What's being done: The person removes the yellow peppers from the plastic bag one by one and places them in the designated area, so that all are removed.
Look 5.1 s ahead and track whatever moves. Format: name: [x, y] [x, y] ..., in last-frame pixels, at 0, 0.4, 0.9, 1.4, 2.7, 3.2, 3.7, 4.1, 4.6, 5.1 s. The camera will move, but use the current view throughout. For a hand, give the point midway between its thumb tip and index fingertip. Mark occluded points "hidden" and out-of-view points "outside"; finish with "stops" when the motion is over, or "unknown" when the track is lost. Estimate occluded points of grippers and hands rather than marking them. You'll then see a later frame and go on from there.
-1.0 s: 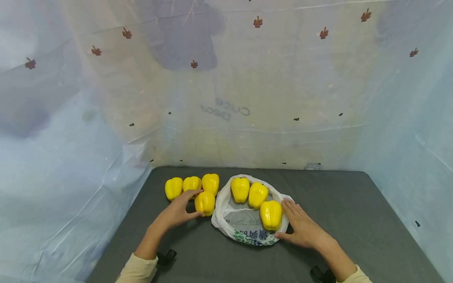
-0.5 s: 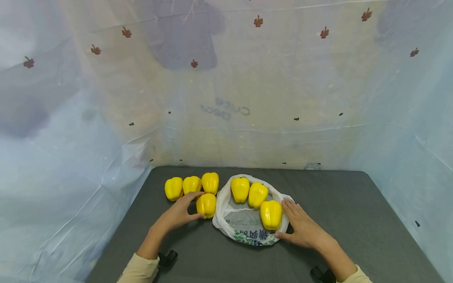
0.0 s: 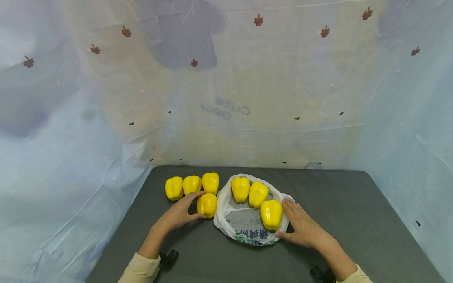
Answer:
yellow bell pepper: [271, 215] [271, 215] [271, 215] [271, 215] [271, 215] [271, 215] [272, 214] [272, 215] [268, 215] [262, 212]
left hand: [201, 205] [202, 202] [217, 203] [233, 206] [261, 213] [266, 214] [267, 214] [267, 215] [264, 215] [258, 211]

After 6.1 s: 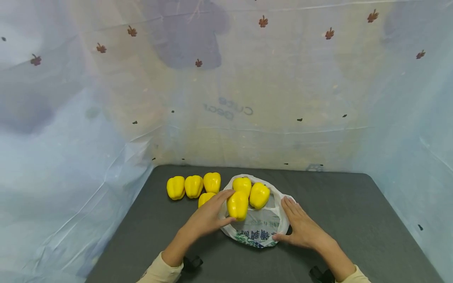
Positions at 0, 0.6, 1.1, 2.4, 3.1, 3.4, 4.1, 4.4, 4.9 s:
yellow bell pepper: [238, 205] [225, 202] [214, 198] [189, 197] [188, 205] stops
left hand: [232, 206] [218, 202] [207, 199] [182, 197] [181, 204] [182, 205] [182, 207] [182, 206] [189, 200]

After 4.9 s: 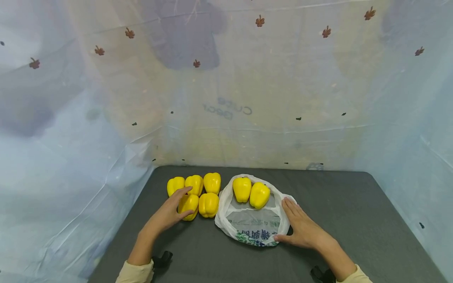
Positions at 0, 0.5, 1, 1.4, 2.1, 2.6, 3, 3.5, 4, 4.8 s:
left hand: [189, 201] [205, 198] [218, 195] [228, 192] [237, 191] unknown

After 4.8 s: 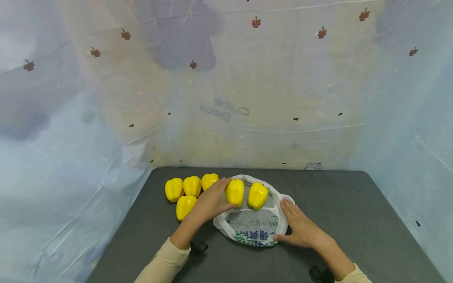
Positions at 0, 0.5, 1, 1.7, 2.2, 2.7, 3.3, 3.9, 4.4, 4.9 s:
yellow bell pepper: [235, 193] [225, 192] [212, 190] [194, 193] [181, 195] [172, 199] [165, 204] [166, 208] stops
left hand: [231, 193] [221, 192] [208, 192] [189, 194] [175, 196] [165, 198] [159, 204] [161, 209] [161, 209] [165, 205]

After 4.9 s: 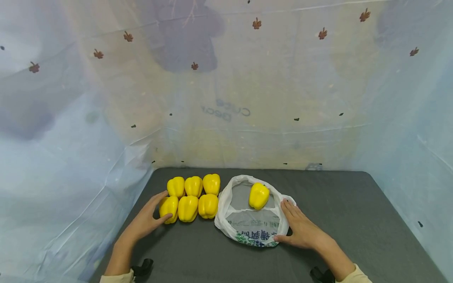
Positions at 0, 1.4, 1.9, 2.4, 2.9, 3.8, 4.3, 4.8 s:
left hand: [167, 205] [205, 197] [219, 198] [232, 198] [241, 197] [253, 195] stops

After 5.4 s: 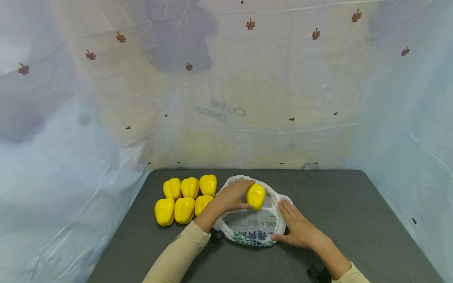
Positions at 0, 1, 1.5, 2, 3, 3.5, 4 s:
yellow bell pepper: [256, 197] [244, 198] [235, 202] [226, 205] [209, 218] [205, 231] [201, 235]
left hand: [251, 195] [238, 198] [229, 201] [220, 205] [202, 219] [199, 230] [196, 234]

